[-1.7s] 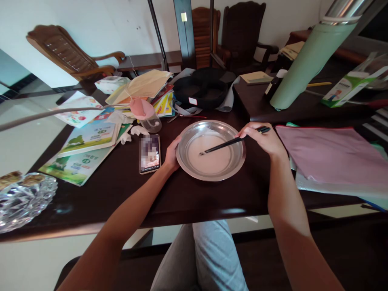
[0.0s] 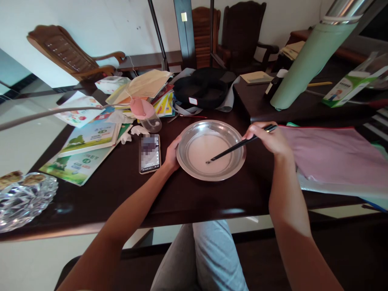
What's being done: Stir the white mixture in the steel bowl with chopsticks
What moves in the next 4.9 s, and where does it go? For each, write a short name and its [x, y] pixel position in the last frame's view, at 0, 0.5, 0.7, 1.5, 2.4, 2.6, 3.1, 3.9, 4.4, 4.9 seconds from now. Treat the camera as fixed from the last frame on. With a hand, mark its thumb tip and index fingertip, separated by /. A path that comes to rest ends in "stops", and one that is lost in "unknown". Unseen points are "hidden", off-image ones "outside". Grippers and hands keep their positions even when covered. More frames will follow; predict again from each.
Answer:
pair of black chopsticks: [242, 143] [239, 143] [244, 136] [235, 141] [234, 142] [249, 136] [247, 136] [235, 143] stops
right hand: [248, 127]/[247, 138] [244, 128]/[243, 139] [250, 121]/[248, 133] [242, 128]/[240, 139] [241, 130]/[239, 140] [254, 120]/[250, 133] [252, 120]/[249, 133] [241, 130]/[239, 140] stops

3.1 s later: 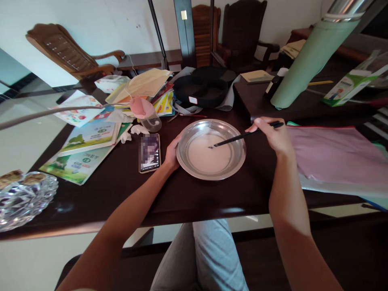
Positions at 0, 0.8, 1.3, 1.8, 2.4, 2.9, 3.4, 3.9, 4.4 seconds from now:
pair of black chopsticks: [247, 135] [235, 142] [235, 141] [236, 142] [234, 140] [232, 140] [233, 142] stops
right hand: [253, 119]/[249, 132] [241, 129]/[239, 139] [241, 128]/[239, 138] [241, 129]/[239, 140] [240, 127]/[238, 137] [238, 128]/[235, 138] [239, 129]/[237, 139] stops

